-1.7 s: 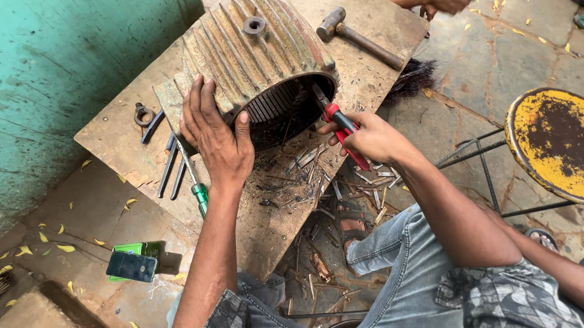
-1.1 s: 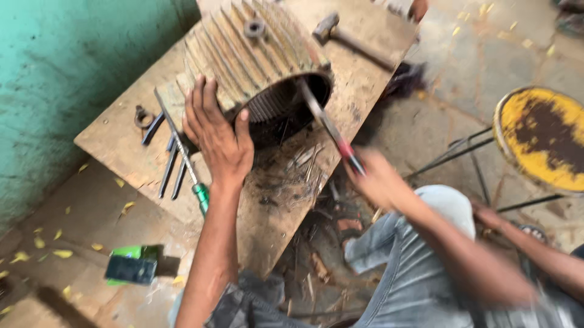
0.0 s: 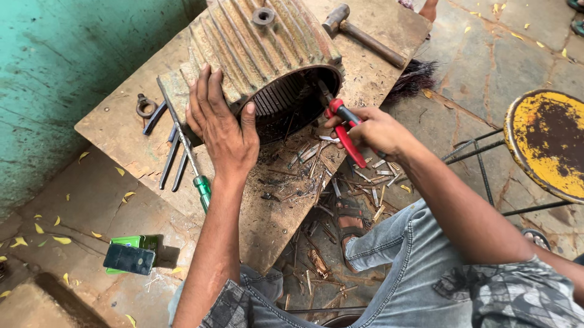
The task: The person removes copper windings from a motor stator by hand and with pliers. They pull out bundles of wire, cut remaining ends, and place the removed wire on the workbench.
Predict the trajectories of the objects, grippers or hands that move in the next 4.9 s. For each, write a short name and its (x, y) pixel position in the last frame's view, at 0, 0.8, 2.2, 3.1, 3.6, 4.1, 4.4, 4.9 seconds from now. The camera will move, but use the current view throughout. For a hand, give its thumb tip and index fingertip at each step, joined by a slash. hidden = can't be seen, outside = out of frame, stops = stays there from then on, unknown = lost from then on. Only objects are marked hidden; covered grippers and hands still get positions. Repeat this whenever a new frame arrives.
red and black pliers: (338, 113) (400, 213) (338, 107) (334, 103) (437, 197) (318, 118) (322, 116) (311, 122)
ribbed motor stator housing: (265, 66) (262, 73) (259, 66) (263, 68) (254, 72) (261, 68) (269, 76) (271, 81)
left hand: (251, 103)/(215, 72) (249, 110)/(215, 76) (251, 107)/(216, 73) (250, 109)/(214, 74) (243, 110)/(206, 78) (246, 114)/(206, 80) (249, 111)/(210, 82) (252, 110)/(215, 82)
right hand: (351, 137)/(330, 123) (405, 244)/(397, 239) (354, 140)/(332, 122) (355, 134)/(341, 118) (439, 238)/(417, 202) (347, 155)/(309, 129) (349, 151)/(318, 137) (331, 154)/(301, 135)

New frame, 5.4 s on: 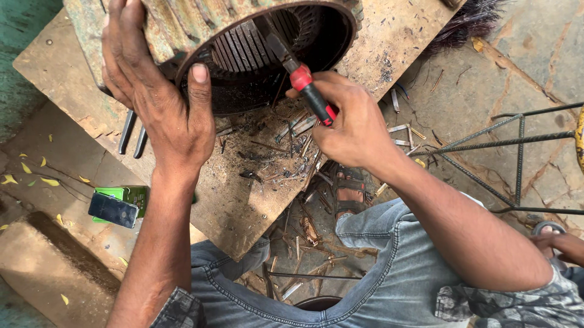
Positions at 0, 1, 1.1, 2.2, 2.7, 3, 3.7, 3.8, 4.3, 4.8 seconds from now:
red and black pliers: (302, 80) (299, 102) (289, 106) (253, 115) (248, 118) (243, 118) (305, 248) (341, 233) (239, 124) (231, 117)
ribbed motor stator housing: (235, 26) (239, 27) (238, 25) (227, 24) (224, 20) (219, 16) (209, 9) (203, 6) outside outside
white insulation strip: hidden hidden hidden hidden hidden hidden (264, 153) (329, 159) hidden hidden
left hand: (202, 72)/(132, 19) (206, 86)/(129, 23) (200, 93)/(129, 22) (176, 112)/(118, 26) (179, 106)/(126, 25) (182, 99)/(117, 23) (182, 86)/(86, 0) (176, 92)/outside (171, 89)/outside (179, 81)/outside
right hand: (330, 128)/(298, 97) (322, 143)/(295, 118) (317, 154)/(283, 122) (289, 164)/(243, 125) (282, 167)/(240, 135) (271, 168)/(243, 145) (315, 286)/(298, 262) (342, 279)/(325, 245) (267, 185)/(230, 142) (264, 176)/(221, 133)

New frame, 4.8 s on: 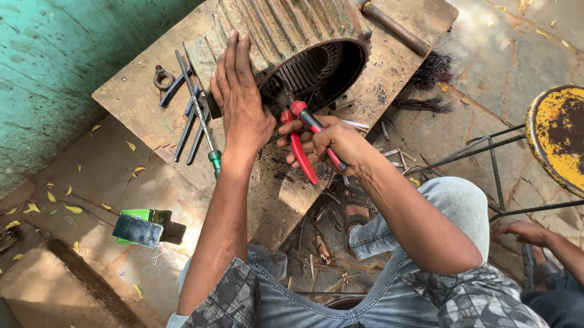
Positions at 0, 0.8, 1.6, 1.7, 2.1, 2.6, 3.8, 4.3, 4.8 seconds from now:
red and black pliers: (297, 117) (302, 115) (315, 127) (309, 114) (302, 106) (375, 207) (327, 140) (376, 162) (308, 109)
right hand: (320, 152)/(286, 131) (315, 158)/(301, 146) (341, 169)/(306, 143) (340, 155)/(301, 130) (330, 144)/(299, 126) (381, 245)/(357, 207) (352, 174)/(339, 149) (378, 200)/(374, 166) (330, 147)/(317, 115)

